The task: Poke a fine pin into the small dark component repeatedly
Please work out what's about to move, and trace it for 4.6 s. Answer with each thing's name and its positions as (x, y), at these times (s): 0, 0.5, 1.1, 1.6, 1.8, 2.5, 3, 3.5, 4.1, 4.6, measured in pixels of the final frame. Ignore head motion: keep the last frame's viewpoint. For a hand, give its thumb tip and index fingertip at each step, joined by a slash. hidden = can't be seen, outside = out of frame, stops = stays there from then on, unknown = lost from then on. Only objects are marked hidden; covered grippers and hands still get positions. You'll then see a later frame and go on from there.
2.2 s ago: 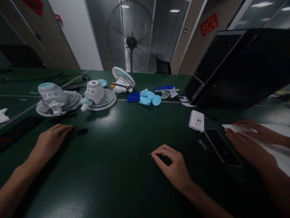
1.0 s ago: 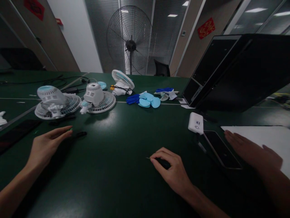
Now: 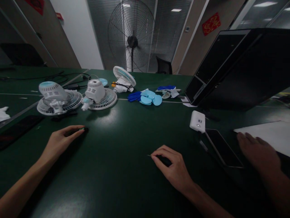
fine metal pin: (149, 155) (149, 155) (145, 162) (145, 163) (143, 162) (143, 163) (145, 159) stops
small dark component: (84, 130) (84, 130) (137, 161) (138, 161) (139, 161) (137, 162) (138, 160) (79, 126) (76, 126) (76, 126)
left hand: (84, 130)/(82, 127) (84, 131)/(82, 127) (141, 166)/(143, 161) (139, 166)/(143, 158) (139, 167)/(143, 158) (139, 168)/(144, 160) (139, 168)/(145, 159) (82, 129)/(80, 124) (69, 131)/(70, 122) (70, 127)/(67, 123)
right hand: (154, 157)/(151, 157) (154, 157)/(151, 158) (153, 163)/(148, 163) (151, 164)/(147, 165) (149, 164)/(144, 164) (149, 165)/(145, 165) (151, 161)/(147, 162) stops

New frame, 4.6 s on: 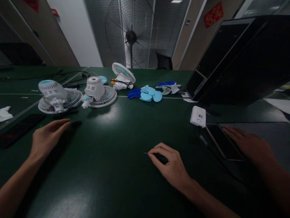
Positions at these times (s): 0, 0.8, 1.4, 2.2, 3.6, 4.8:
fine metal pin: (146, 153) (146, 153) (144, 158) (141, 159) (143, 158) (144, 159)
small dark component: (77, 124) (77, 124) (137, 158) (138, 160) (85, 125) (85, 126)
left hand: (71, 125)/(69, 120) (78, 126)/(74, 123) (137, 161)/(140, 157) (139, 166)/(141, 162) (84, 130)/(83, 122) (73, 129)/(73, 126)
right hand: (151, 154)/(148, 155) (151, 155)/(147, 155) (150, 160)/(147, 161) (147, 160)/(143, 160) (150, 159)/(146, 160) (149, 159)/(146, 160)

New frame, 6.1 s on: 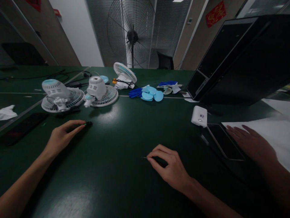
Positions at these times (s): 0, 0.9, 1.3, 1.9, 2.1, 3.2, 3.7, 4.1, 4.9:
small dark component: (88, 124) (88, 124) (88, 124) (88, 124) (88, 124) (88, 124) (88, 124) (88, 124) (140, 159)
left hand: (83, 127)/(84, 122) (88, 124)/(87, 122) (86, 125)/(86, 122) (86, 126)/(85, 125) (85, 127)/(84, 125) (86, 129)/(87, 125) (86, 128)/(85, 125) (87, 128)/(85, 125) (139, 163)/(141, 164)

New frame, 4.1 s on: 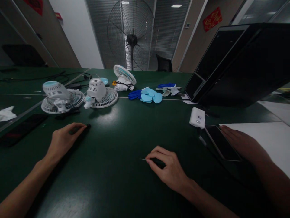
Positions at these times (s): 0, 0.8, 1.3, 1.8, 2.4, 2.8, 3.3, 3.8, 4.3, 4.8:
fine metal pin: (143, 159) (145, 157) (144, 160) (138, 163) (145, 157) stops
small dark component: (87, 126) (139, 160) (138, 160) (136, 161) (131, 154) (93, 128) stops
left hand: (87, 129)/(84, 127) (138, 164)/(140, 164) (138, 164)/(141, 160) (139, 165)/(141, 161) (127, 155)/(134, 152) (91, 132)/(93, 125) (79, 133)/(78, 129) (80, 132)/(81, 130) (82, 126)/(80, 123) (87, 126)/(88, 121)

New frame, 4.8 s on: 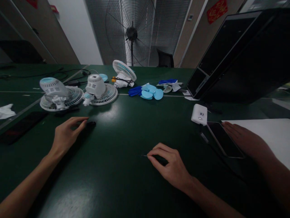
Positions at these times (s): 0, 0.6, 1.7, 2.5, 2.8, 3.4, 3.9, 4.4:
fine metal pin: (145, 156) (145, 155) (145, 156) (145, 157) (145, 157) (140, 161) (151, 150) (152, 148)
small dark component: (91, 124) (91, 124) (93, 124) (138, 158) (138, 159) (138, 160) (141, 167) (111, 141)
left hand: (87, 123)/(88, 119) (90, 126)/(90, 121) (92, 130)/(94, 122) (139, 161)/(142, 159) (139, 162)/(142, 159) (140, 164)/(143, 161) (142, 172)/(146, 167) (110, 147)/(115, 141)
right hand: (151, 157)/(147, 157) (151, 156)/(147, 157) (151, 157)/(147, 158) (151, 158)/(148, 159) (151, 158)/(148, 160) (147, 161)/(143, 162) (156, 151)/(153, 152) (157, 150)/(154, 149)

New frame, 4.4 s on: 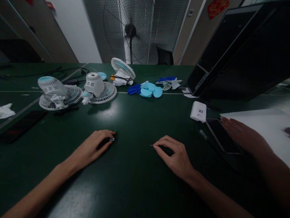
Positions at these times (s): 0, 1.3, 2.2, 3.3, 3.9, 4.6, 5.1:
fine metal pin: (151, 145) (151, 146) (151, 145) (150, 145) (150, 145) (150, 146) (147, 151)
small dark component: (111, 139) (81, 128) (81, 128) (81, 128) (81, 128) (81, 128) (124, 147)
left hand: (110, 144)/(114, 139) (64, 127)/(63, 122) (67, 126)/(65, 121) (83, 127)/(81, 124) (83, 129)/(80, 126) (82, 130)/(79, 127) (124, 151)/(126, 149)
right hand: (156, 147)/(153, 146) (156, 147)/(153, 147) (156, 147)/(152, 147) (155, 147)/(152, 147) (155, 147)/(152, 147) (155, 147)/(152, 147) (153, 152)/(149, 152)

